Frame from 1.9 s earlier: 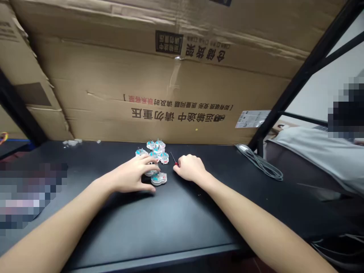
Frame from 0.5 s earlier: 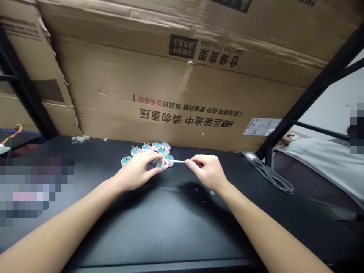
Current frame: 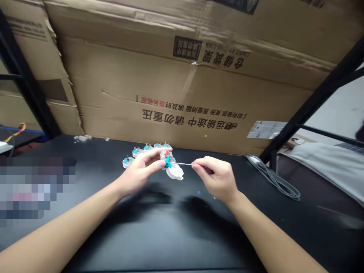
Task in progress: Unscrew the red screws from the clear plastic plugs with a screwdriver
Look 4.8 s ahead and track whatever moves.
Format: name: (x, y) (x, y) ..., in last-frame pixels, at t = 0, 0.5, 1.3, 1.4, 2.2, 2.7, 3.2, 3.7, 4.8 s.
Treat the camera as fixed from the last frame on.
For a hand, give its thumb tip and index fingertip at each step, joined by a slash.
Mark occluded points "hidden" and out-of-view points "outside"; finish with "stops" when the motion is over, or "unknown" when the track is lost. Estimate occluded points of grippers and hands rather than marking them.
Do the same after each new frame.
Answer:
screwdriver with red and purple handle: (194, 165) (197, 165) (187, 173) (189, 173) (194, 172) (198, 166) (200, 164) (200, 164) (197, 163)
clear plastic plug with teal insert: (170, 164) (171, 171) (165, 175) (166, 177) (166, 180) (166, 166) stops
small red clamp with screws: (168, 154) (171, 160) (170, 165) (170, 166) (170, 167) (168, 158) stops
left hand: (167, 161)/(172, 151) (169, 164)/(176, 157) (171, 170)/(174, 176) (172, 169)/(175, 176) (171, 166)/(175, 173) (167, 164)/(172, 163) (168, 164)/(172, 155) stops
right hand: (194, 165)/(192, 169) (197, 165)/(195, 171) (185, 172)/(201, 186) (187, 172)/(199, 187) (191, 173)/(195, 179) (199, 162)/(198, 153) (206, 161)/(206, 151) (202, 163)/(201, 157) (197, 167)/(193, 164)

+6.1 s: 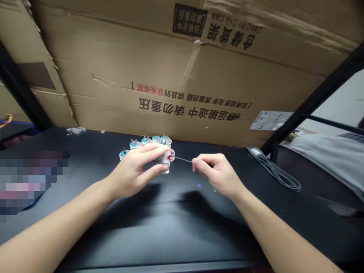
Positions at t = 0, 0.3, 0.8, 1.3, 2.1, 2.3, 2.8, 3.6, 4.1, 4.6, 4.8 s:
screwdriver with red and purple handle: (195, 162) (198, 158) (204, 153) (202, 153) (194, 160) (195, 155) (178, 204) (187, 165) (196, 166) (193, 168) (191, 171)
clear plastic plug with teal insert: (166, 158) (170, 170) (170, 161) (166, 159) (167, 163) (164, 167) (137, 180) (120, 182) hidden hidden hidden
clear plastic plug with teal insert: (124, 155) (124, 155) (124, 155) (124, 155) (124, 155) (124, 155) (124, 155) (153, 160) (167, 160) (165, 164) (166, 164)
small red clamp with screws: (169, 157) (171, 156) (169, 152) (167, 150) (170, 176) (186, 189) stops
small red clamp with screws: hidden hidden hidden hidden hidden hidden hidden (157, 161) (166, 152) (168, 155) (168, 158)
left hand: (168, 166)/(175, 157) (173, 157)/(177, 167) (169, 158)/(175, 151) (166, 158)/(172, 147) (169, 162)/(176, 153) (170, 161)/(172, 151) (140, 184)/(142, 181) (156, 166)/(158, 156) (167, 163)/(172, 148) (168, 160)/(176, 155) (169, 167)/(171, 167)
right hand: (193, 159)/(194, 174) (198, 160)/(198, 163) (204, 156)/(208, 145) (207, 155)/(211, 145) (193, 163)/(190, 165) (189, 166)/(190, 163) (176, 210)/(175, 211) (186, 166)/(183, 171) (197, 166)/(196, 175) (191, 166)/(193, 179) (187, 166)/(197, 188)

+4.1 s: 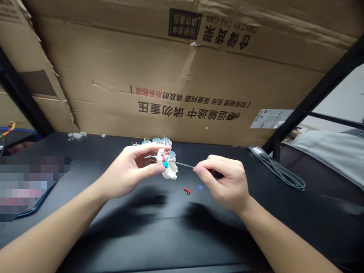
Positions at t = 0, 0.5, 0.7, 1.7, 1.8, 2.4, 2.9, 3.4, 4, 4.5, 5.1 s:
screwdriver with red and purple handle: (197, 168) (194, 170) (192, 173) (207, 164) (205, 163) (203, 160) (201, 159) (199, 158) (199, 160) (203, 164) (206, 159)
clear plastic plug with teal insert: (166, 163) (165, 168) (165, 167) (169, 173) (168, 170) (166, 163) (166, 163) (167, 164) (167, 165) (171, 177) (168, 168)
small red clamp with screws: (166, 155) (168, 158) (168, 161) (170, 159) (169, 156) (165, 152) (164, 151) (166, 153) (166, 153) (172, 160) (168, 158)
left hand: (167, 166)/(172, 150) (168, 163)/(176, 157) (169, 170)/(171, 170) (173, 164)/(178, 159) (171, 162)/(177, 155) (168, 159)/(171, 148) (166, 158)/(171, 147) (169, 160)/(172, 149) (169, 159)/(173, 149) (173, 166)/(178, 169) (169, 166)/(175, 155)
right hand: (197, 168)/(197, 177) (192, 168)/(194, 182) (187, 168)/(198, 190) (205, 163)/(207, 150) (209, 156)/(207, 147) (210, 158)/(213, 148) (203, 161)/(198, 160) (198, 163)/(193, 158) (198, 165)/(192, 161) (201, 166)/(201, 169) (206, 159)/(210, 148)

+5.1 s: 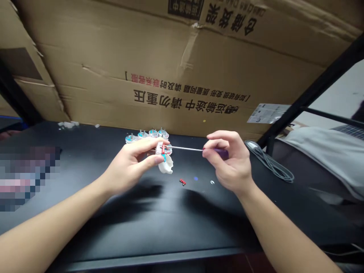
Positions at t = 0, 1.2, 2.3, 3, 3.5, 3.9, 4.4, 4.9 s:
screwdriver with red and purple handle: (202, 150) (192, 152) (188, 157) (185, 161) (184, 160) (185, 161) (184, 159) (193, 157)
clear plastic plug with teal insert: (164, 157) (164, 156) (165, 166) hidden hidden hidden hidden hidden
clear plastic plug with teal insert: (143, 144) (143, 144) (143, 144) (143, 144) (143, 144) (144, 154) (156, 158) (171, 156)
small red clamp with screws: (164, 149) (164, 148) (178, 166) (174, 173) stops
small red clamp with screws: hidden hidden hidden hidden hidden hidden (158, 158) (165, 147)
left hand: (165, 156)/(171, 145) (166, 154)/(170, 143) (172, 167)/(174, 156) (136, 156)/(138, 152) (143, 149)/(143, 136) (144, 153)/(144, 155) (157, 165)/(158, 156) (168, 160)/(171, 146)
right hand: (203, 150)/(207, 139) (195, 155)/(192, 156) (179, 167)/(181, 172) (184, 161)/(181, 166) (184, 161)/(182, 166) (184, 161)/(182, 166) (183, 158)/(183, 164) (193, 154)/(195, 164)

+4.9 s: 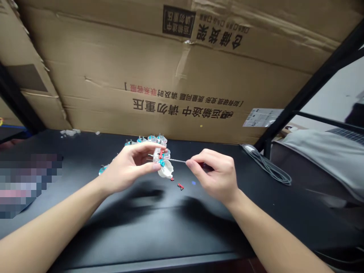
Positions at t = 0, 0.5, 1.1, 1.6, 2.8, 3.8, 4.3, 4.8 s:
screwdriver with red and purple handle: (189, 162) (189, 162) (185, 167) (196, 160) (194, 157) (194, 161) (199, 156) (199, 155)
clear plastic plug with teal insert: (163, 162) (161, 165) (157, 173) (159, 164) (158, 163) (159, 163) stops
small red clamp with screws: (162, 153) (163, 155) (162, 160) (162, 155) (160, 154) (165, 164) (164, 157) (163, 156)
left hand: (164, 166)/(167, 152) (165, 164)/(168, 152) (164, 168)/(165, 170) (165, 164)/(164, 168) (163, 162)/(165, 161) (166, 175)/(168, 165) (165, 166)/(169, 163) (164, 165)/(167, 164)
right hand: (188, 160)/(190, 169) (188, 161)/(190, 170) (184, 165)/(191, 177) (196, 151)/(190, 148) (196, 158)/(192, 157) (194, 156)/(192, 168) (201, 151)/(197, 152) (200, 157)/(205, 146)

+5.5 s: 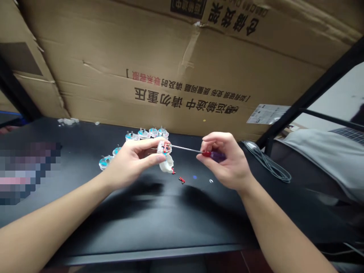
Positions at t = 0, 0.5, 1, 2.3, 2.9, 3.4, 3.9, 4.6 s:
screwdriver with red and purple handle: (201, 152) (197, 159) (183, 182) (185, 161) (184, 160) (194, 151) (197, 156) (191, 157)
clear plastic plug with teal insert: (165, 156) (169, 160) (140, 166) hidden hidden hidden hidden hidden
clear plastic plug with teal insert: hidden (157, 144) (157, 144) (151, 156) (146, 161) (163, 146) (170, 155) (166, 159)
small red clamp with screws: (166, 147) (182, 183) stops
left hand: (169, 156)/(172, 148) (176, 172)/(180, 154) (146, 169)/(146, 166) (151, 159)/(154, 156) (149, 166)/(149, 160) (165, 153)/(164, 142) (170, 157)/(173, 142) (171, 155)/(173, 154)
right hand: (200, 156)/(203, 142) (180, 160)/(180, 169) (179, 193)/(181, 188) (184, 161)/(181, 167) (184, 161)/(181, 166) (194, 151)/(195, 160) (196, 155)/(197, 165) (191, 157)/(194, 169)

